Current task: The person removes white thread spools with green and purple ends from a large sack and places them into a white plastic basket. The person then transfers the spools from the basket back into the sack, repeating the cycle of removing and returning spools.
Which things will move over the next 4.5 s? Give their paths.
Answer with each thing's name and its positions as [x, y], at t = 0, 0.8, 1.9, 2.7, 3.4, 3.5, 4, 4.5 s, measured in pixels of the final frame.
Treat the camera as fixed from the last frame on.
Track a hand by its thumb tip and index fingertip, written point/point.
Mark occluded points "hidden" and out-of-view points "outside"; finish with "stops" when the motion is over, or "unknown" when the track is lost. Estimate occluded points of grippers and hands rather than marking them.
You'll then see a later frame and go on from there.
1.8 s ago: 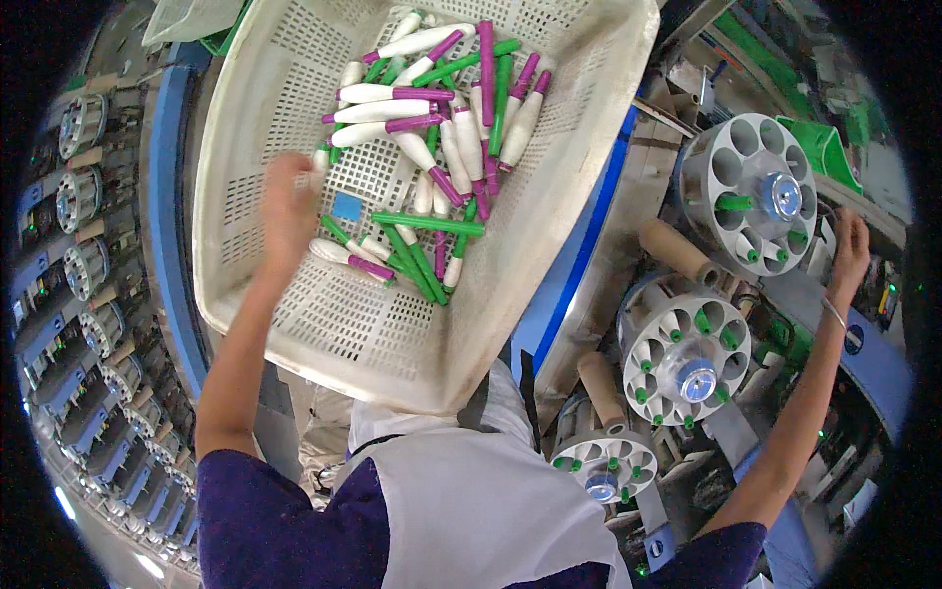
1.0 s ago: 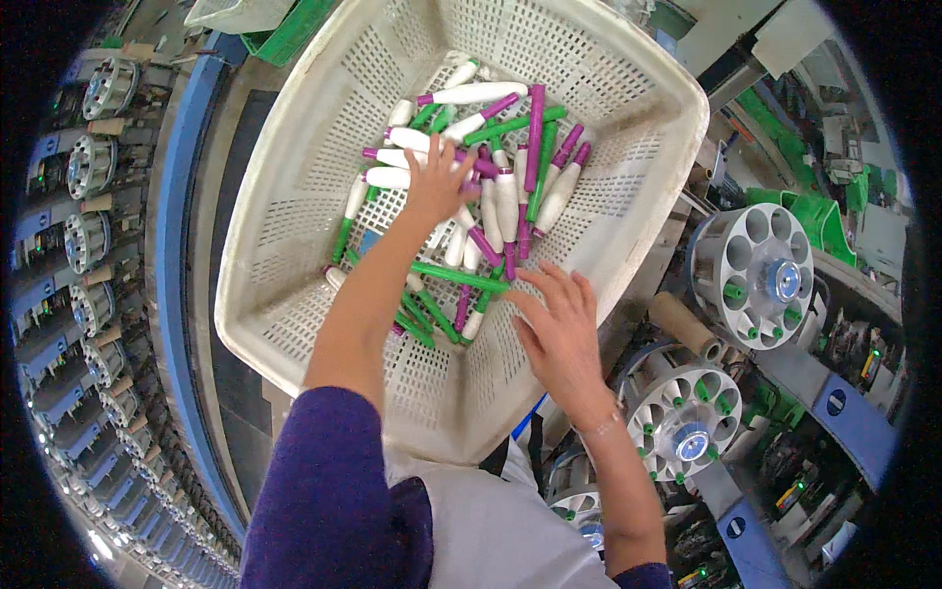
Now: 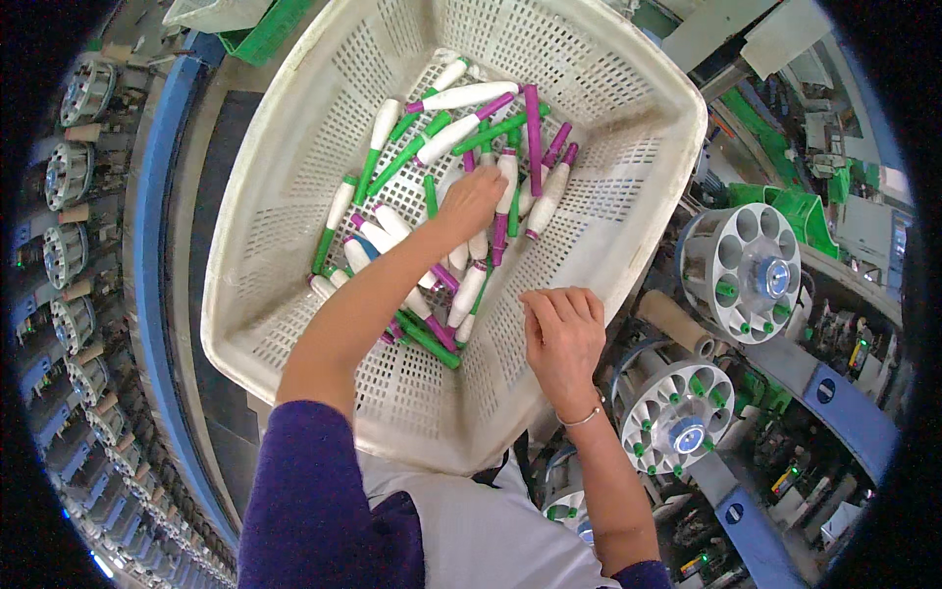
half-wound white spool on green tube: [508, 184] [457, 221] [636, 327] [657, 333] [619, 324] [611, 316] [689, 319] [725, 249]
left hand: [487, 206]/[500, 189] [466, 233]/[462, 221] [526, 316]/[531, 288] [647, 344]/[644, 335] [595, 375]/[585, 370] [571, 367]/[563, 365] outside [535, 416]/[525, 437]
right hand: [533, 316]/[531, 299] [531, 305]/[537, 287] [721, 332]/[697, 313] [718, 342]/[694, 313] [701, 331]/[675, 313] [706, 334]/[682, 316] [743, 293]/[728, 276] [761, 283]/[748, 266]

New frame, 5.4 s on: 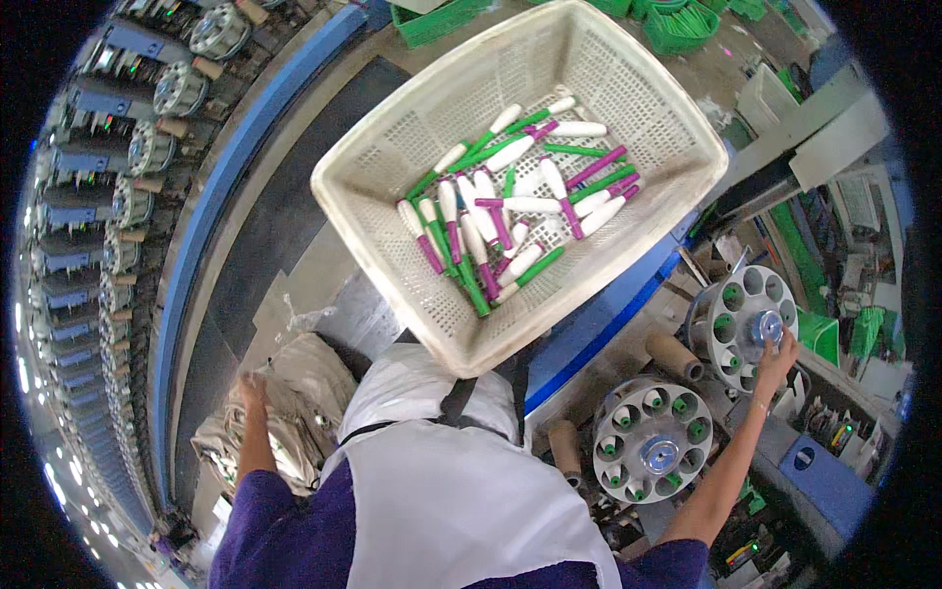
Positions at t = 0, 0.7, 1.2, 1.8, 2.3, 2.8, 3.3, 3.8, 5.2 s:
bunch of full white spools with green ends: hidden hidden hidden hidden [292, 450] [279, 412] [228, 407] [180, 223] outside
full white spool with green ends: hidden hidden hidden [259, 440] [277, 422] [257, 433] [229, 343] [181, 204] outside
left hand: [255, 368]/[253, 364] [351, 374]/[350, 364] [330, 466]/[335, 466] [306, 463]/[318, 463] [279, 448]/[281, 446] [272, 428]/[274, 428] [223, 406]/[223, 404] [165, 216]/[176, 216] outside
right hand: [775, 339]/[785, 330] [606, 267]/[613, 244] [260, 252]/[256, 251] [253, 421]/[256, 420] [279, 411]/[279, 403] [262, 423]/[264, 419] [236, 341]/[240, 312] [191, 207]/[202, 207] outside

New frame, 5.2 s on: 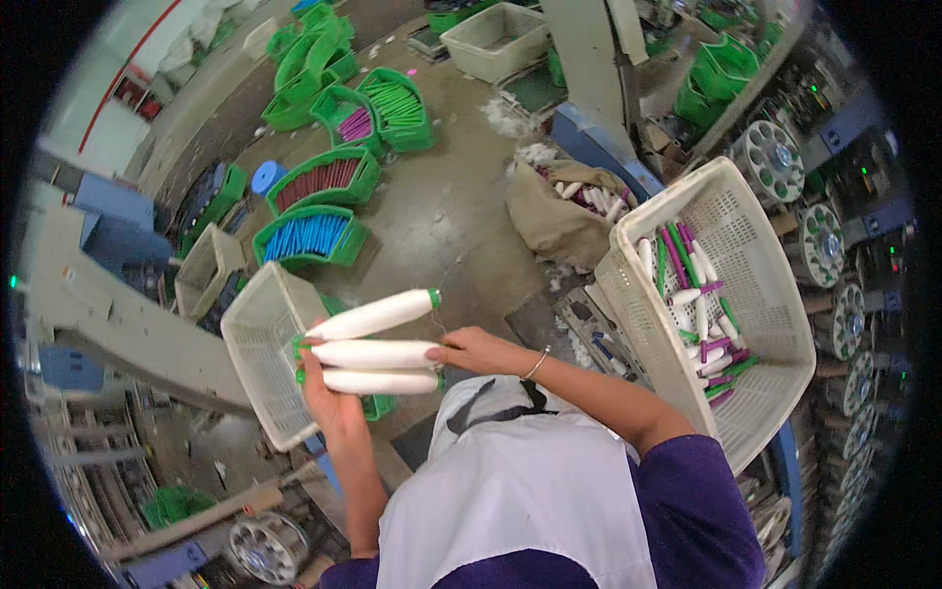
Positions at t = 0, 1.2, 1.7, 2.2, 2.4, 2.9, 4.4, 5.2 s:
bunch of full white spools with green ends: [375, 350] [563, 93] [641, 70] [670, 104] [696, 120] [696, 96] hidden hidden
full white spool with green ends: [374, 315] [591, 63] [665, 56] [699, 99] [726, 117] [720, 90] hidden hidden
left hand: [301, 355]/[315, 334] [523, 41]/[535, 52] [614, 17]/[626, 31] [658, 39]/[671, 56] [684, 44]/[695, 60] [687, 54]/[693, 59] [796, 148]/[797, 144] [699, 302]/[699, 303]
right hand: [431, 355]/[437, 360] [568, 135]/[559, 150] [666, 155]/[654, 161] [753, 345]/[755, 350] [703, 219]/[696, 213] [745, 218]/[729, 218] [766, 352]/[769, 351] [698, 391]/[703, 390]

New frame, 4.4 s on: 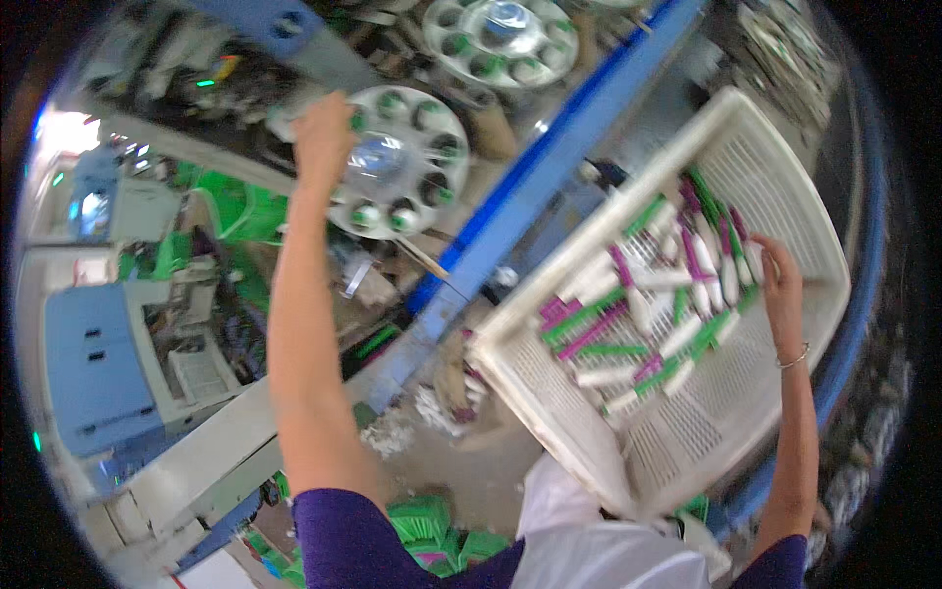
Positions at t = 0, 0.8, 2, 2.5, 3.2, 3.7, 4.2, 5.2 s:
bunch of white spools with purple ends: hidden [618, 308] [718, 236] [766, 277] [474, 439] hidden hidden hidden
bunch of white spools with purple ends: hidden [591, 283] [591, 283] [591, 283] [591, 283] [591, 283] [586, 269] [686, 290]
left hand: [345, 116]/[336, 114] [632, 277]/[630, 272] [731, 261]/[737, 249] [727, 300]/[724, 276] [487, 445]/[467, 430] [435, 381]/[409, 361] [582, 275]/[582, 249] [680, 271]/[707, 266]
right hand: [755, 250]/[749, 234] [772, 353]/[773, 347] [771, 354]/[772, 352] [780, 343]/[780, 334] [784, 312]/[784, 309] [784, 321]/[784, 319] [781, 333]/[780, 331] [783, 334]/[781, 334]

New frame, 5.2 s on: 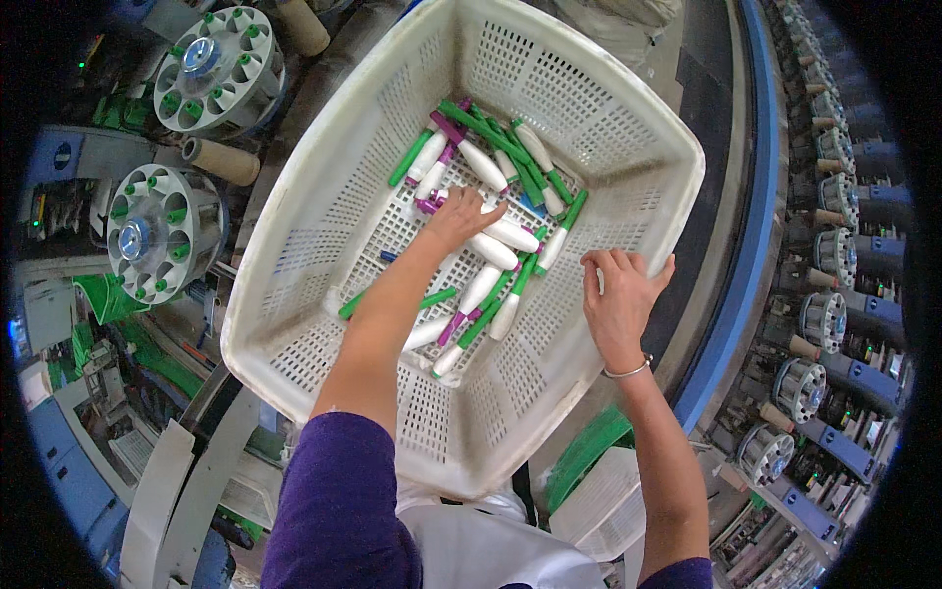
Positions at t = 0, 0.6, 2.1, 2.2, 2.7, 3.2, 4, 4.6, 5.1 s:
bunch of white spools with purple ends: [483, 236] [319, 279] hidden hidden hidden hidden hidden hidden hidden
bunch of white spools with purple ends: hidden hidden [385, 285] [385, 285] [444, 242] [461, 160] [475, 221] [170, 479] [330, 453]
left hand: [471, 216]/[503, 202] [329, 371]/[271, 322] [352, 363]/[350, 347] [396, 310]/[399, 296] [430, 257]/[435, 240] [434, 180]/[438, 160] [460, 211]/[499, 194] [206, 456]/[144, 485] [359, 461]/[323, 446]
right hand: [594, 263]/[593, 263] [598, 242]/[600, 236] [602, 251]/[602, 249] [600, 253]/[599, 251] [593, 261]/[591, 260] [592, 267]/[592, 267] [585, 264]/[583, 263] [590, 228]/[596, 220] [618, 226]/[624, 222]

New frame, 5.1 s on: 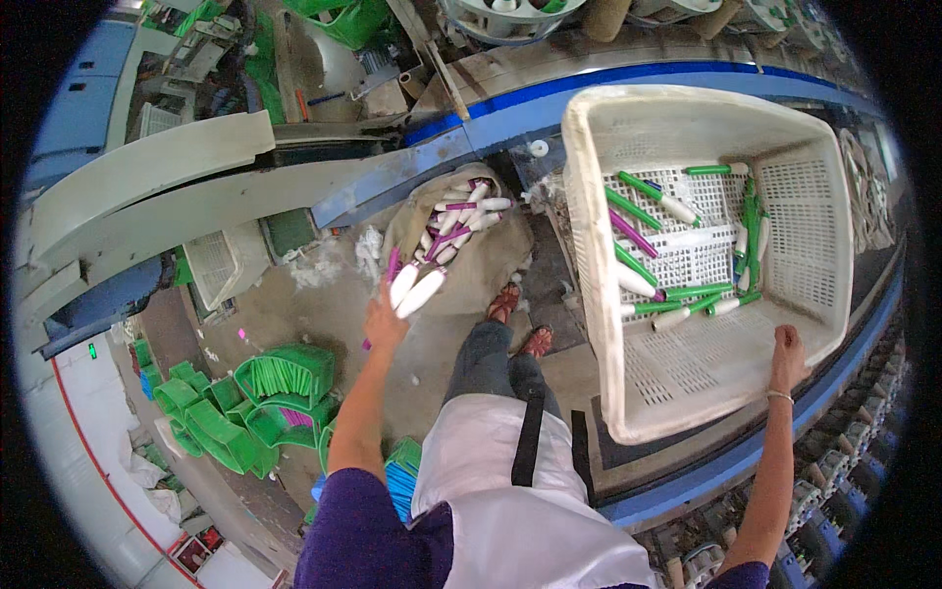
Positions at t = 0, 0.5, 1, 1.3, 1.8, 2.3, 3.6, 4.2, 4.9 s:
single white spool with purple ends: [636, 281] [636, 281] [636, 281] [597, 266] [662, 248] [446, 393] hidden hidden hidden
beige sack of purple-ended spools: [459, 240] [459, 240] [459, 240] [459, 240] [459, 240] [459, 240] [450, 247] [433, 285] [474, 378]
left hand: [399, 321]/[384, 279] [420, 293]/[407, 262] [645, 291]/[652, 288] [618, 284]/[626, 280] [733, 186]/[714, 153] [455, 380]/[436, 359] [414, 251]/[404, 238] [383, 310]/[382, 303] [432, 364]/[438, 346]
right hand: [781, 327]/[779, 330] [780, 336]/[781, 338] [781, 328]/[780, 327] [785, 329]/[784, 328] [785, 324]/[784, 321] [808, 354]/[817, 340] [511, 250]/[517, 251] [503, 318]/[506, 320] [531, 454]/[539, 446]

